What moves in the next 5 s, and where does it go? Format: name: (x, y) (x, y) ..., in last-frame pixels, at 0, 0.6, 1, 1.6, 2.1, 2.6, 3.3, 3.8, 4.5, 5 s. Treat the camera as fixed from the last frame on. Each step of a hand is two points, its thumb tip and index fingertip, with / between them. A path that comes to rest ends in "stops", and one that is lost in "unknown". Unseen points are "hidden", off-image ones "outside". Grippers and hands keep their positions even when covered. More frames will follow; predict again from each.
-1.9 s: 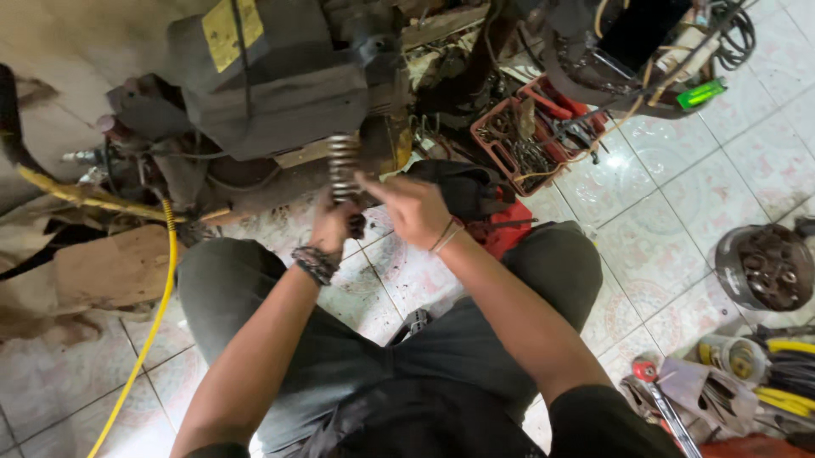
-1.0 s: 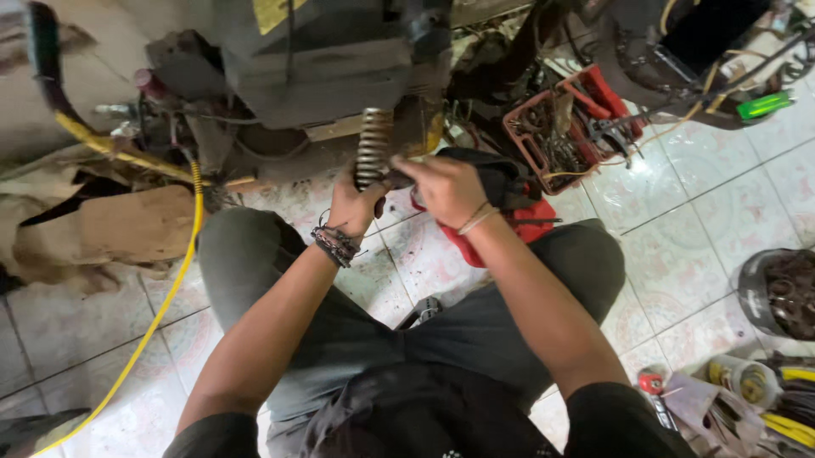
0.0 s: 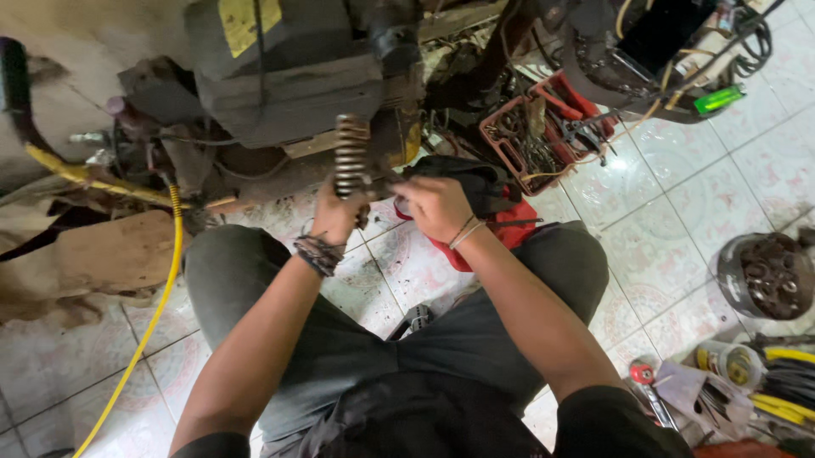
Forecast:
metal coil spring: (352, 169) (373, 174) (377, 176) (380, 172) (359, 166) (367, 172) (345, 169) (353, 164) (355, 177) (358, 182)
dark folded sandpaper piece: (382, 186) (358, 181) (360, 181) (380, 174) (376, 172) (389, 176) (388, 184) (381, 164) (383, 193) (372, 197)
left hand: (372, 192)/(363, 180) (384, 203)/(380, 192) (384, 197)/(384, 194) (392, 197)/(387, 184) (374, 187)/(375, 178) (382, 194)/(377, 183) (367, 189)/(358, 176) (367, 187)/(364, 172) (362, 196)/(363, 183) (376, 211)/(369, 194)
right hand: (409, 195)/(390, 192) (399, 195)/(365, 182) (400, 195)/(371, 183) (406, 182)/(376, 165) (404, 181)/(375, 166) (419, 181)/(392, 171) (426, 183)/(400, 175) (423, 182)/(391, 168) (426, 197)/(400, 179) (395, 212)/(370, 200)

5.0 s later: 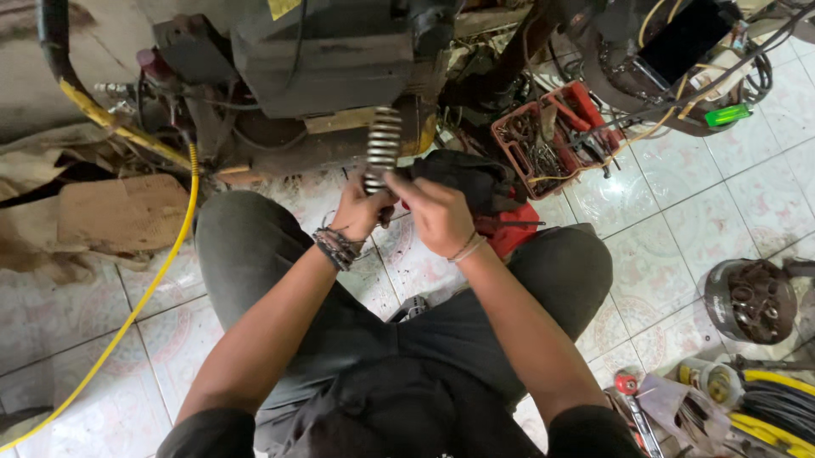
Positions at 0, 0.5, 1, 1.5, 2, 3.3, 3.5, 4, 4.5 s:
metal coil spring: (379, 163) (392, 176) (380, 163) (374, 162) (390, 178) (387, 192) (392, 192) (406, 189) (412, 194)
dark folded sandpaper piece: (392, 178) (409, 188) (408, 176) (410, 174) (424, 171) (420, 177) (443, 189) (457, 164) (421, 168)
left hand: (395, 193)/(389, 177) (400, 208)/(405, 191) (390, 200)/(396, 180) (377, 187)/(386, 167) (402, 202)/(402, 187) (395, 217)/(383, 202) (393, 214)/(381, 194) (404, 212)/(392, 183) (403, 216)/(398, 189)
right hand: (414, 195)/(390, 181) (427, 199)/(402, 188) (445, 192)/(418, 176) (456, 180)/(436, 165) (432, 165)/(451, 166) (416, 174)/(418, 168) (442, 188)/(442, 187) (464, 173)/(463, 159) (437, 179)/(436, 170)

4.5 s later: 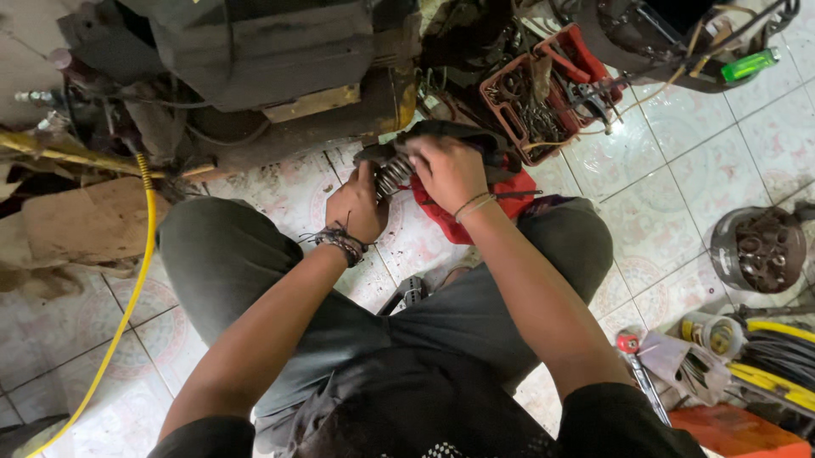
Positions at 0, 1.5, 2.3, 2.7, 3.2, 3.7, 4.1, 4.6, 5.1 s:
metal coil spring: (390, 178) (370, 153) (350, 145) (352, 146) (372, 146) (353, 148) stops
dark folded sandpaper piece: (397, 149) (399, 161) (380, 155) (385, 155) (386, 166) (385, 155) stops
left hand: (383, 202)/(374, 174) (376, 169)/(364, 154) (372, 174)/(357, 156) (371, 167)/(364, 153) (386, 179)/(371, 161) (370, 178)/(353, 165) (374, 181)/(353, 164) (372, 172)/(362, 154) (377, 178)/(366, 163)
right hand: (416, 160)/(414, 150) (405, 169)/(394, 162) (398, 150)/(404, 174) (392, 147)/(405, 163) (363, 174)/(387, 180) (391, 162)/(416, 175) (399, 157)/(423, 172) (366, 162)/(388, 174) (377, 161)/(391, 175)

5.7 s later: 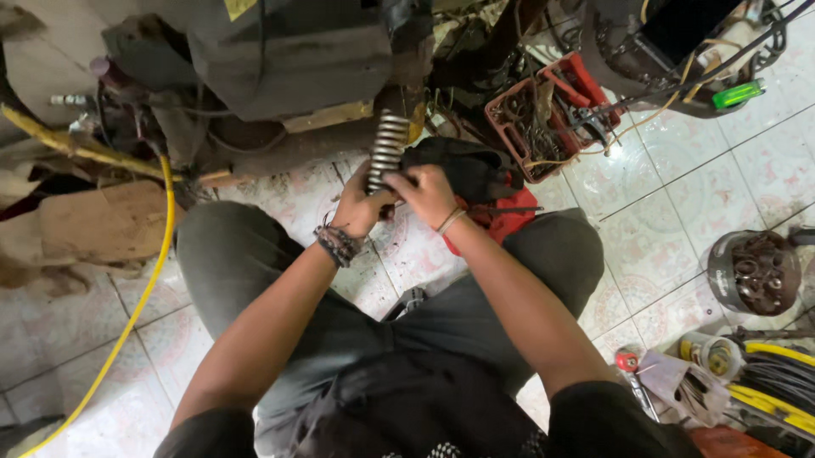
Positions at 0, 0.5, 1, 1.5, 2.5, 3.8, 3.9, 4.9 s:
metal coil spring: (385, 160) (372, 164) (371, 164) (382, 170) (382, 165) (368, 163) (379, 165) (373, 161)
left hand: (396, 192)/(392, 171) (395, 189)/(386, 175) (388, 196)/(375, 176) (389, 195)/(378, 176) stops
right hand: (388, 179)/(403, 193) (415, 173)/(427, 186) (391, 173)/(402, 192) (395, 177)/(413, 189) (388, 176)/(398, 191) (401, 158)/(406, 179) (385, 173)/(397, 190) (397, 171)/(406, 189)

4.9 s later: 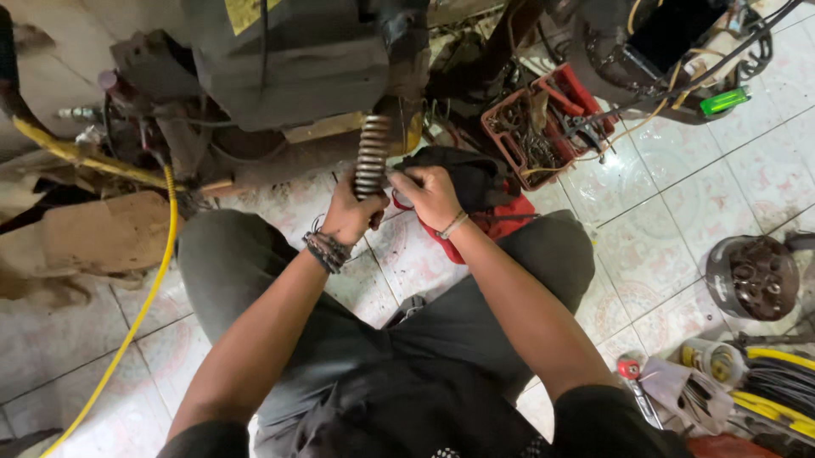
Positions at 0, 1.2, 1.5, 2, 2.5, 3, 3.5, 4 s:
right hand: (395, 178)/(403, 195) (395, 175)/(398, 187) (410, 178)/(420, 187) (392, 188)/(398, 203) (398, 182)/(407, 200) (392, 173)/(400, 190) (391, 184)/(398, 190) (400, 175)/(407, 188)

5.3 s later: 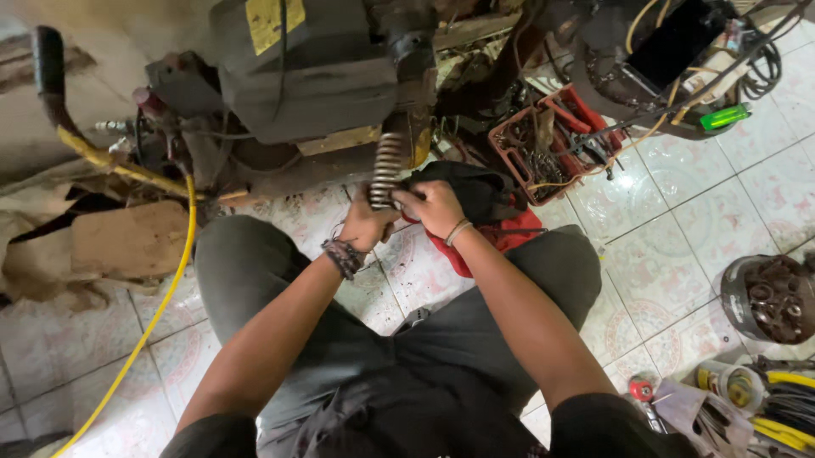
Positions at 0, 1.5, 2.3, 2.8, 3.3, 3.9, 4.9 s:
right hand: (398, 195)/(409, 208) (401, 182)/(412, 200) (392, 193)/(403, 204) (401, 191)/(407, 201) (404, 191)/(411, 203) (401, 182)/(411, 204) (416, 182)/(424, 200)

